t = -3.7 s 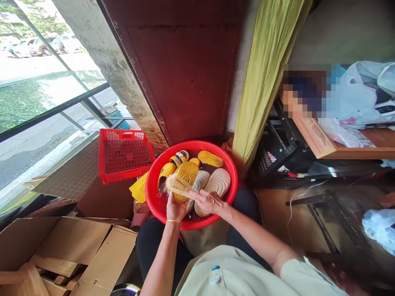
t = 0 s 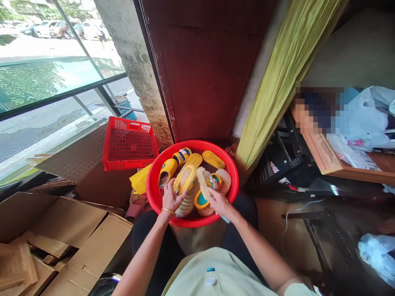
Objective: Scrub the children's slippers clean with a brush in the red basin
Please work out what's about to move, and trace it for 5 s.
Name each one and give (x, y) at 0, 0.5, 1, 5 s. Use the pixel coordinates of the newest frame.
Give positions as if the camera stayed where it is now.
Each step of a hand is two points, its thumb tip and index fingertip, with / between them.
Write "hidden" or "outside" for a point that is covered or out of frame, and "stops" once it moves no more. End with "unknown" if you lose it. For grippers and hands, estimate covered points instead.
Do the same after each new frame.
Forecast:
wooden scrub brush: (204, 183) (187, 190) (184, 192) (188, 194)
left hand: (186, 191)/(175, 179) (184, 194)/(180, 181) (169, 183)/(177, 183) (180, 184)/(180, 187)
right hand: (209, 197)/(206, 187) (202, 201)/(194, 190) (199, 205)/(190, 195) (196, 202)/(192, 202)

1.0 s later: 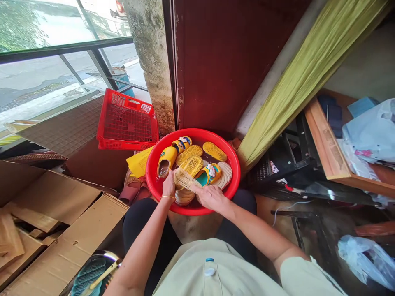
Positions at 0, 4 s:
yellow slipper with blue insole: (189, 169) (182, 172)
left hand: (172, 170)/(179, 171) (182, 172)/(181, 175)

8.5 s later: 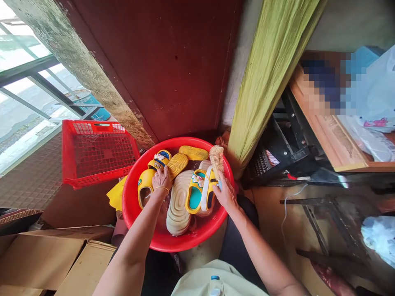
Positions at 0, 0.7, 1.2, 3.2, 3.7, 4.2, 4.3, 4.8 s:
wooden scrub brush: (217, 162) (217, 162) (170, 214) (186, 183) (172, 209) (195, 193) (200, 185) (208, 166)
yellow slipper with teal insole: (176, 165) (162, 177) (168, 204) (150, 212) (154, 209) (158, 205) (165, 208) (179, 215)
yellow clog with green cartoon: (146, 186) (146, 186) (146, 186) (146, 186) (146, 186) (146, 186) (146, 186) (150, 205)
left hand: (172, 179)/(167, 168) (168, 191)/(146, 179) (172, 212)/(149, 198) (155, 200)/(158, 196) (157, 198)/(161, 191) (156, 193)/(159, 187) (162, 193)/(164, 185) (150, 196)/(146, 199)
right hand: (215, 186)/(219, 171) (218, 184)/(220, 171) (187, 229)/(173, 216) (197, 201)/(189, 189) (188, 228)/(176, 211) (208, 215)/(199, 200) (210, 206)/(204, 190) (209, 185)/(210, 171)

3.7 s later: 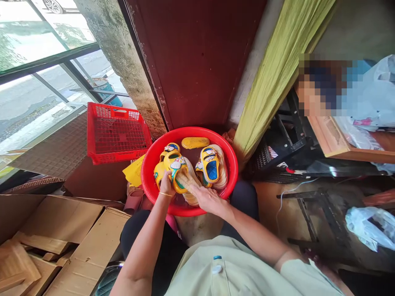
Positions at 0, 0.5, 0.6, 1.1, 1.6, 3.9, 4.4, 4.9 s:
wooden scrub brush: (186, 181) (207, 170) (212, 163) (218, 151) (214, 153) (192, 160) (199, 151) (200, 152)
yellow slipper with teal insole: (178, 172) (180, 171) (186, 173) (196, 177) stops
yellow clog with green cartoon: (160, 173) (160, 173) (160, 173) (165, 179) (165, 175) (179, 166) (180, 167) (182, 169)
left hand: (174, 172)/(176, 168) (172, 168)/(174, 165) (177, 169)/(178, 164) (165, 173)/(161, 175) (162, 178)/(154, 167) (179, 175)/(177, 165) unknown
right hand: (199, 196)/(189, 184) (217, 187)/(209, 175) (219, 180)/(214, 168) (217, 166)/(218, 156) (215, 168)/(214, 158) (199, 174)/(194, 166) (201, 169)/(197, 159) (206, 167)/(202, 158)

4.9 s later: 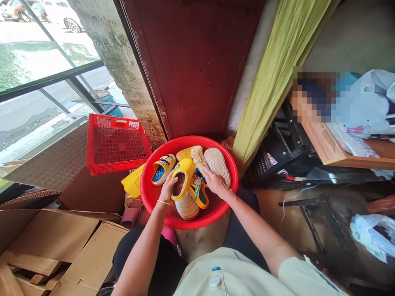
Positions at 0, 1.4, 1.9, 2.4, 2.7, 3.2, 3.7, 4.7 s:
wooden scrub brush: (200, 160) (193, 196) (179, 183) (204, 166) (192, 188) (188, 192) (206, 175) (218, 167)
yellow clog with green cartoon: (182, 178) (175, 179) (174, 175) (180, 179) (178, 172) (175, 166) (173, 157) (186, 164)
left hand: (178, 177)/(177, 169) (175, 180)/(177, 178) (172, 181)/(177, 180) (177, 185)/(177, 173) (178, 181)/(169, 167) (175, 177)/(166, 167) (179, 170)/(165, 158) (182, 169)/(187, 162)
right hand: (207, 175)/(202, 166) (213, 205)/(201, 198) (200, 193)/(191, 185) (214, 181)/(207, 171) (204, 204)/(195, 193) (194, 204)/(186, 193) (211, 191)/(206, 181) (216, 180)/(219, 168)

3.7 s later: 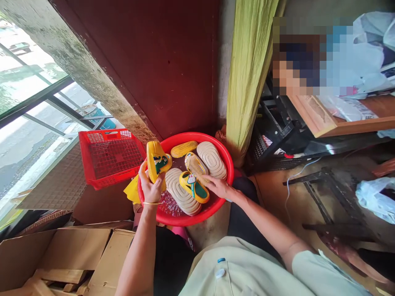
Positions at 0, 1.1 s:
wooden scrub brush: (198, 171) (209, 160)
yellow clog with green cartoon: (158, 160) (172, 165)
left hand: (166, 172)/(151, 163) (167, 172)/(174, 163)
right hand: (206, 186)/(200, 177) (208, 174)/(211, 161)

